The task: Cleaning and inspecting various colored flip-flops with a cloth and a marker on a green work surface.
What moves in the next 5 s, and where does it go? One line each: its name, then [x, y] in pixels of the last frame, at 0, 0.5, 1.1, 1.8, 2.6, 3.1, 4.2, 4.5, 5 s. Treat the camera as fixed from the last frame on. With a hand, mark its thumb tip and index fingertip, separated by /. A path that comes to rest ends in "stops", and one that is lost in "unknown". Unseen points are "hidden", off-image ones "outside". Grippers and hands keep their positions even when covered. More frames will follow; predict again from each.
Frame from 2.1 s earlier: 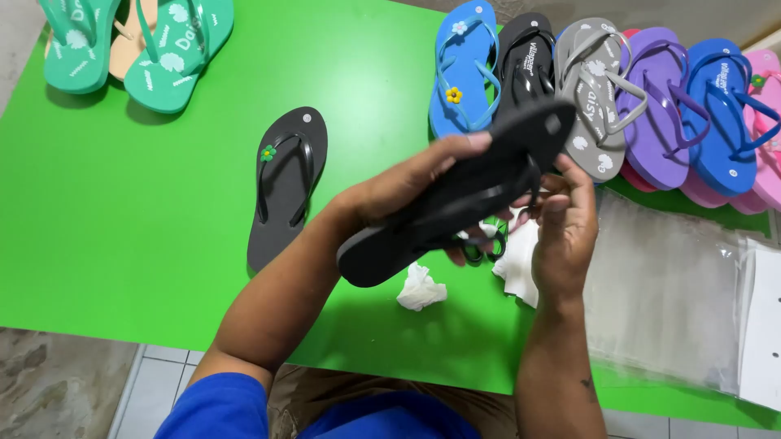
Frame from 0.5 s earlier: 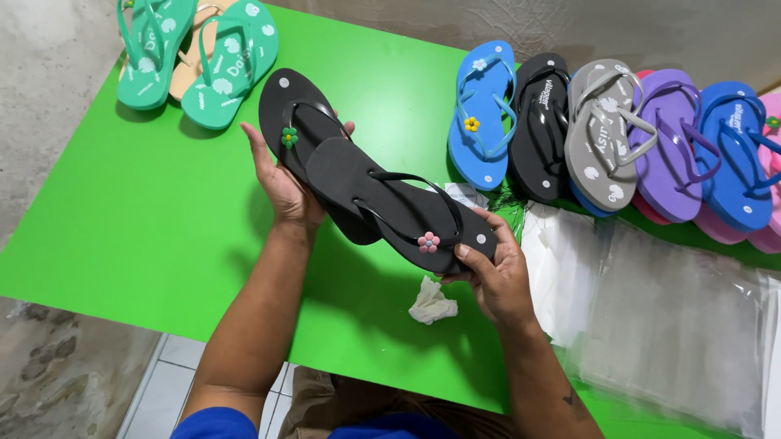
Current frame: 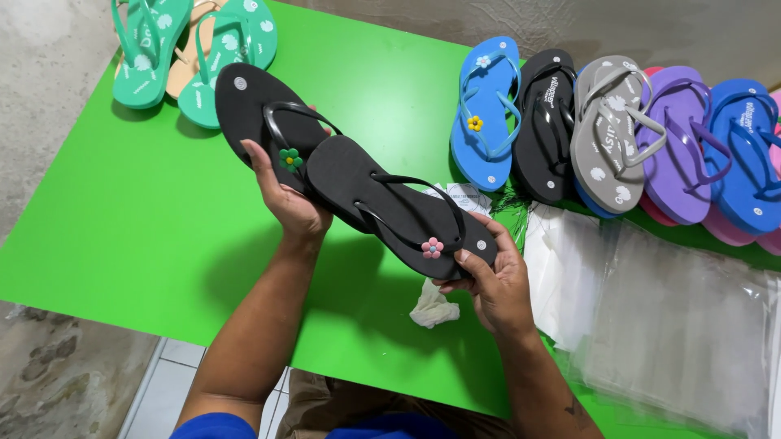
black flip-flop with pink flower: [403, 207] [415, 216] [405, 215] [443, 168] [521, 128] stops
black flip-flop with green flower: [283, 137] [278, 137] [336, 151] [431, 73] [534, 71] [543, 79] stops
left hand: [250, 145]/[279, 110] [269, 132]/[298, 120] [313, 168]/[333, 138] [420, 138]/[396, 106] [520, 71]/[484, 76] [379, 177]/[368, 153] [211, 131]/[189, 117] [143, 86]/[103, 98] [162, 72]/[90, 50]
right hand: [461, 254]/[473, 216] [476, 254]/[484, 216] [456, 249]/[473, 214] [462, 267]/[507, 234] [460, 261]/[482, 241] [448, 256]/[447, 251] [461, 252]/[461, 254] [448, 260]/[448, 260] [449, 259]/[451, 260]

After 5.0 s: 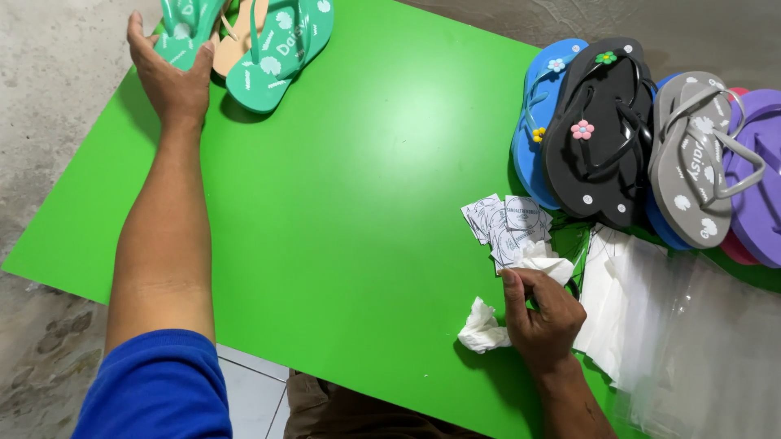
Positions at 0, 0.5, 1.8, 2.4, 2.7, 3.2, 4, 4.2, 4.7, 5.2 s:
teal Daisy flip-flop: [187, 24] [192, 34] [485, 264] [466, 256] [475, 247] [410, 179] [470, 221] [476, 234] [483, 255] [481, 247]
teal Daisy flip-flop: [282, 46] [282, 46] [319, 63] [401, 124] stops
white wiping cloth: [543, 261] [543, 261] [543, 261] [543, 261] [543, 261] [543, 261] [549, 259] [563, 268] [559, 267] [543, 279]
left hand: [205, 44]/[135, 14] [221, 50]/[163, 20] [281, 97]/[246, 70] [492, 225]/[504, 216] [533, 237]/[547, 236] [406, 145]/[459, 152] [475, 178]/[515, 217] [495, 194]/[527, 233] [512, 233]/[532, 268] [509, 217]/[530, 251]
right hand: [507, 276]/[506, 277] [501, 280]/[501, 283] [593, 256]/[564, 260] [588, 261]/[556, 266] [569, 251]/[557, 257] [692, 268]/[667, 258] [547, 274]/[560, 271] [574, 266]/[587, 269] [565, 267]/[571, 239] [542, 284]/[532, 250]

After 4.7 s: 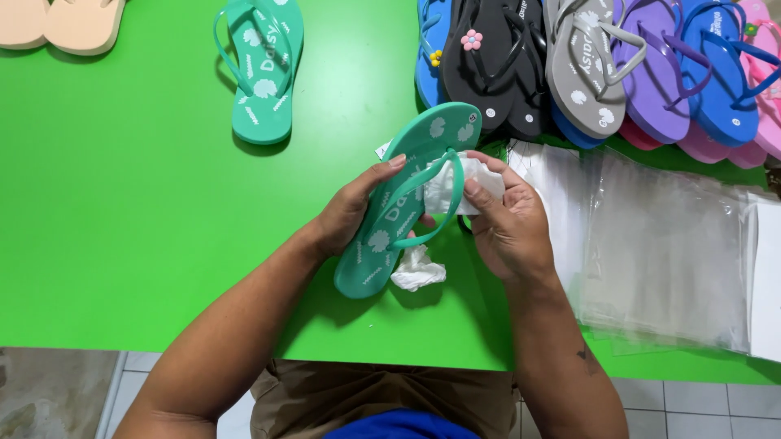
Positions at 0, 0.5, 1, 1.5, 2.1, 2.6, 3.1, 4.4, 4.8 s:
teal Daisy flip-flop: [403, 198] [401, 191] [393, 183] [387, 174] [408, 192] [390, 172] [394, 178] [383, 168] [375, 147]
white wiping cloth: [464, 185] [446, 199] [431, 219] [423, 228] [465, 206] [526, 167] [450, 190] [399, 142] [369, 187]
left hand: [401, 155]/[438, 192] [396, 140]/[432, 175] [374, 128]/[413, 149] [357, 130]/[409, 150] [396, 149]/[436, 177] [377, 152]/[416, 159] [381, 161]/[398, 179] [360, 131]/[404, 165] [350, 106]/[404, 132]
right hand: [468, 184]/[471, 156] [445, 204]/[432, 172] [422, 229]/[423, 208] [405, 221]/[417, 211] [464, 188]/[474, 198] [525, 169]/[557, 150] [441, 189]/[462, 171] [414, 133]/[395, 124] [384, 175]/[361, 176]

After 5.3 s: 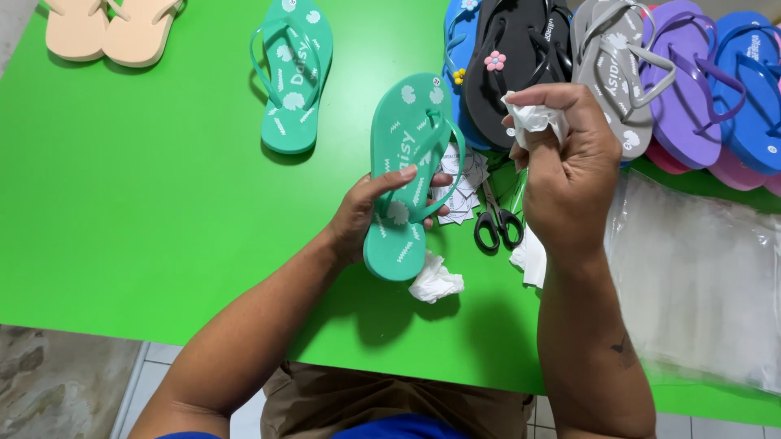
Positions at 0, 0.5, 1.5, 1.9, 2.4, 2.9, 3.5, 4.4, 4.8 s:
teal Daisy flip-flop: [406, 173] [432, 201] [438, 205] [439, 203] [429, 206] [440, 213] [438, 200] [420, 169] [430, 184]
white wiping cloth: [535, 119] [432, 226] [538, 125] [532, 130] [430, 223] [478, 145] [529, 130] [462, 169] [425, 198]
left hand: [413, 172]/[441, 164] [448, 252]/[456, 222] [439, 253]/[459, 216] [439, 253]/[457, 219] [440, 262]/[446, 235] [443, 261]/[464, 220] [440, 248]/[464, 204] [436, 216]/[436, 182] [452, 241]/[446, 199]
right hand: [539, 131]/[514, 108] [436, 225]/[420, 218] [527, 117]/[548, 121] [512, 126]/[537, 127] [441, 219]/[438, 216] [486, 139]/[492, 141] [521, 122]/[537, 127] [463, 178]/[460, 175] [439, 197]/[448, 195]

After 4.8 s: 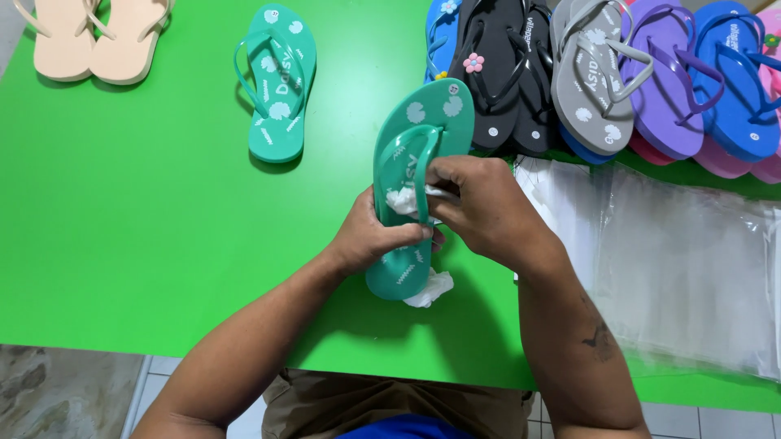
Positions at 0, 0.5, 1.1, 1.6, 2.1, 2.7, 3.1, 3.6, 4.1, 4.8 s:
teal Daisy flip-flop: [415, 185] [410, 186] [413, 188] [404, 175] [344, 138] [331, 137] [375, 155] [419, 205] [373, 156] [345, 133]
white wiping cloth: [410, 200] [468, 140] [496, 123] [508, 118] [377, 196] [402, 210] [464, 200] [513, 152] [420, 205] [461, 189]
left hand: [439, 241]/[431, 200] [427, 236]/[426, 202] [421, 235]/[429, 205] [417, 223]/[419, 194] [300, 131]/[359, 127] [294, 140]/[357, 131] [366, 142]/[390, 159] [413, 182]/[407, 200] [359, 140]/[361, 152] [295, 122]/[344, 124]
right hand: [424, 198]/[432, 196] [468, 139]/[471, 135] [489, 115]/[500, 114] [508, 111]/[523, 112] [388, 195]/[378, 189] [413, 209]/[397, 203] [458, 197]/[454, 190] [512, 154]/[514, 143] [416, 203]/[410, 194] [453, 194]/[455, 179]

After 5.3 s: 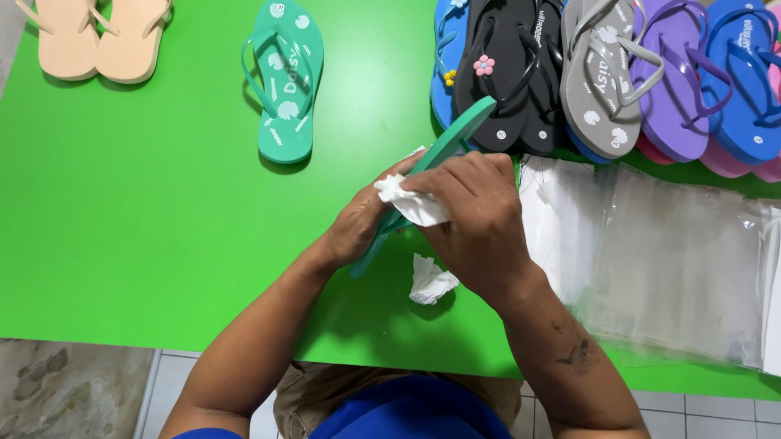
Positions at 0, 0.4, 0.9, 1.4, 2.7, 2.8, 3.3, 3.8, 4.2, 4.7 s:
teal Daisy flip-flop: [425, 171] [426, 192] [426, 176] [400, 169] [368, 149] [371, 149] [363, 145] [358, 144] [377, 188] [295, 206]
white wiping cloth: [411, 200] [522, 103] [497, 145] [502, 122] [377, 204] [367, 214] [367, 257] [442, 262] [463, 239] [454, 242]
left hand: [392, 176]/[423, 147] [405, 197]/[433, 163] [383, 185]/[421, 147] [393, 174]/[391, 122] [335, 148]/[393, 139] [336, 150]/[395, 146] [324, 148]/[383, 140] [333, 139]/[380, 126] [379, 153]/[369, 144] [279, 153]/[260, 129]
right hand: [402, 190]/[407, 184] [490, 90]/[508, 105] [461, 121]/[456, 136] [495, 110]/[494, 117] [389, 205]/[377, 193] [375, 211]/[364, 204] [373, 251]/[360, 251] [436, 261]/[430, 262] [462, 234]/[456, 236] [456, 241]/[450, 243]

